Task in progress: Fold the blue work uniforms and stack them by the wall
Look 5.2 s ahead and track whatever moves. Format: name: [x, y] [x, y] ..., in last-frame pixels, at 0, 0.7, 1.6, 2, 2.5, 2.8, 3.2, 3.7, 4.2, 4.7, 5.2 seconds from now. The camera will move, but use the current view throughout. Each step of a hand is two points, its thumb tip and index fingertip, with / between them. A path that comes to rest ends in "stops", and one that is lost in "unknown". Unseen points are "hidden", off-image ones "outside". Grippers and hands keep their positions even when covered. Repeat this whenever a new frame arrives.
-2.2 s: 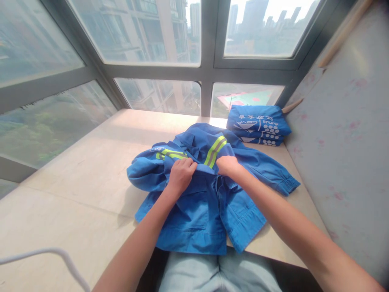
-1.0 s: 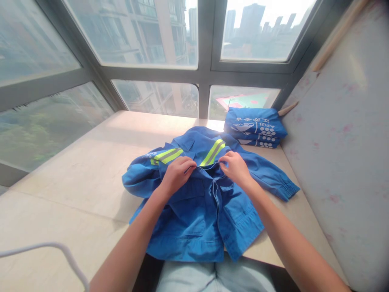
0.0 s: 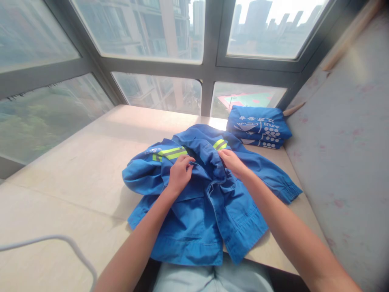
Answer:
left hand: [191, 166]/[196, 164] [193, 167]/[193, 166] [192, 164]/[193, 164] [197, 163]/[196, 162] [199, 165]/[197, 163] [198, 164]/[199, 162] [200, 166]/[201, 162] [203, 163]/[200, 165] [202, 165]/[198, 167] [199, 169]/[200, 168] [187, 155]/[187, 155]
right hand: [216, 151]/[219, 159] [214, 167]/[214, 167] [199, 161]/[198, 163] [199, 163]/[197, 165] [201, 162]/[201, 162] [202, 164]/[200, 160] [205, 164]/[201, 162] [202, 166]/[199, 166] [200, 167]/[202, 168] [201, 167]/[202, 168] [203, 176]/[204, 177]

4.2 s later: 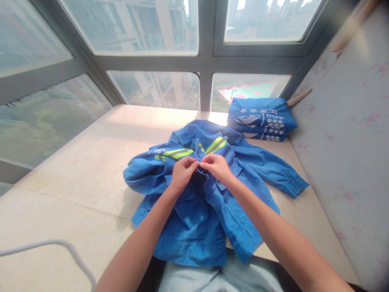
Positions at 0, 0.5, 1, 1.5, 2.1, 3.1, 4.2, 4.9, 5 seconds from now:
left hand: [201, 162]/[198, 164] [199, 167]/[201, 165] [186, 152]/[186, 152] [186, 161]/[187, 161] [186, 147]/[186, 147] [189, 153]/[193, 150] [189, 153]/[191, 152] [190, 151]/[189, 149] [190, 151]/[188, 149]
right hand: [200, 164]/[202, 165] [201, 165]/[202, 165] [204, 174]/[205, 175] [201, 157]/[203, 164] [200, 149]/[196, 146] [194, 154]/[192, 151] [194, 154]/[191, 153] [196, 149]/[194, 151] [195, 148]/[194, 151]

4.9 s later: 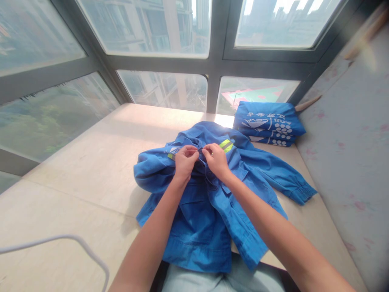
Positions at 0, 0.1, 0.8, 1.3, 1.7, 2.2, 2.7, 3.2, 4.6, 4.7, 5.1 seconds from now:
blue work jacket with yellow reflective stripes: [207, 190] [207, 190] [208, 191] [208, 191] [211, 196] [204, 188] [190, 177] [189, 178] [187, 116] [186, 110] [169, 112]
left hand: [199, 152]/[197, 150] [198, 152]/[196, 150] [197, 152]/[198, 152] [200, 158]/[202, 152] [205, 169]/[209, 163] [189, 159]/[190, 149] [157, 162]/[158, 158] [134, 208]/[134, 196] [0, 80]/[27, 84] outside/[6, 67] outside
right hand: [204, 150]/[202, 152] [203, 149]/[202, 152] [207, 151]/[204, 151] [208, 156]/[204, 157] [198, 144]/[203, 146] [224, 139]/[224, 134] [260, 218]/[253, 200] [246, 207]/[241, 194] unknown

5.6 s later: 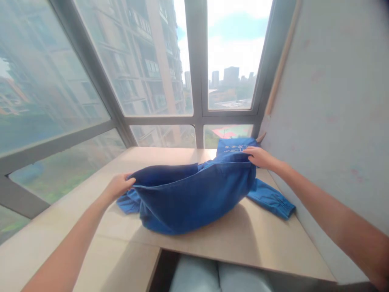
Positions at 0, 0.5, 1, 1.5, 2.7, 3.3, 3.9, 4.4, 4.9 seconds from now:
blue work jacket with yellow reflective stripes: [191, 199] [198, 208] [200, 208] [196, 205] [198, 204] [194, 194] [190, 186] [188, 187] [188, 191]
left hand: [137, 180]/[140, 181] [154, 252]/[162, 248] [163, 179]/[166, 179] [167, 176]/[164, 176] [176, 169]/[175, 172] [167, 157]/[168, 157] [162, 148]/[164, 146] [167, 155]/[166, 152] [147, 213]/[144, 209]
right hand: [249, 156]/[241, 156] [250, 207]/[244, 206] [213, 194]/[211, 197] [200, 171]/[200, 170] [210, 161]/[208, 162] [206, 146]/[206, 148] [208, 130]/[211, 133] [199, 142]/[200, 140] [238, 197]/[241, 190]

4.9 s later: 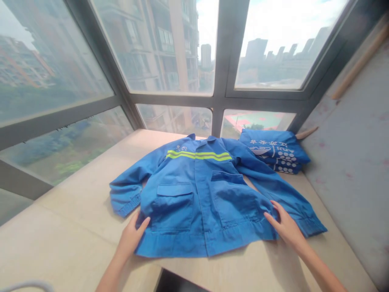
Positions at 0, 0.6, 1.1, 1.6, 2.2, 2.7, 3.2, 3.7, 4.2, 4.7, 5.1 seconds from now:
blue work jacket with yellow reflective stripes: [199, 193] [198, 201] [195, 201] [196, 204] [198, 209] [196, 200] [190, 188] [190, 188] [190, 188] [189, 191] [191, 191]
left hand: [148, 217]/[145, 209] [136, 233]/[130, 227] [125, 241]/[126, 237] [172, 229]/[172, 214] [127, 206]/[130, 204] [122, 190]/[121, 188] [141, 190]/[140, 183] [160, 196]/[162, 186] [224, 242]/[231, 219] [221, 227]/[225, 212] [239, 254]/[245, 227]
right hand: [266, 213]/[269, 203] [276, 229]/[279, 219] [276, 243]/[273, 226] [247, 234]/[242, 219] [244, 248]/[242, 227] unknown

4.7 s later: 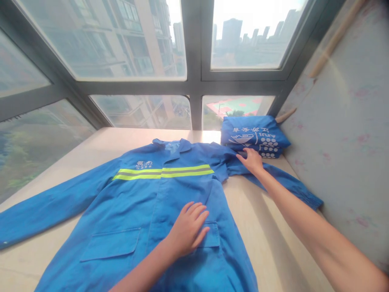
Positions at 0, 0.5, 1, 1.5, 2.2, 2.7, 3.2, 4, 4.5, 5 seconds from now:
blue work jacket with yellow reflective stripes: [158, 214] [161, 214] [158, 214] [168, 213] [170, 201] stops
left hand: [209, 234]/[212, 215] [230, 259]/[234, 227] [233, 253]/[236, 222] [207, 188]/[206, 191] [159, 140]/[160, 139] [157, 142]/[156, 140] [155, 136]/[156, 140] [156, 145]/[154, 135] [149, 153]/[148, 152] [149, 147]/[148, 149]
right hand: [238, 155]/[241, 153] [231, 133]/[231, 132] [248, 148]/[249, 137] [196, 171]/[196, 164] [201, 172]/[196, 167] stops

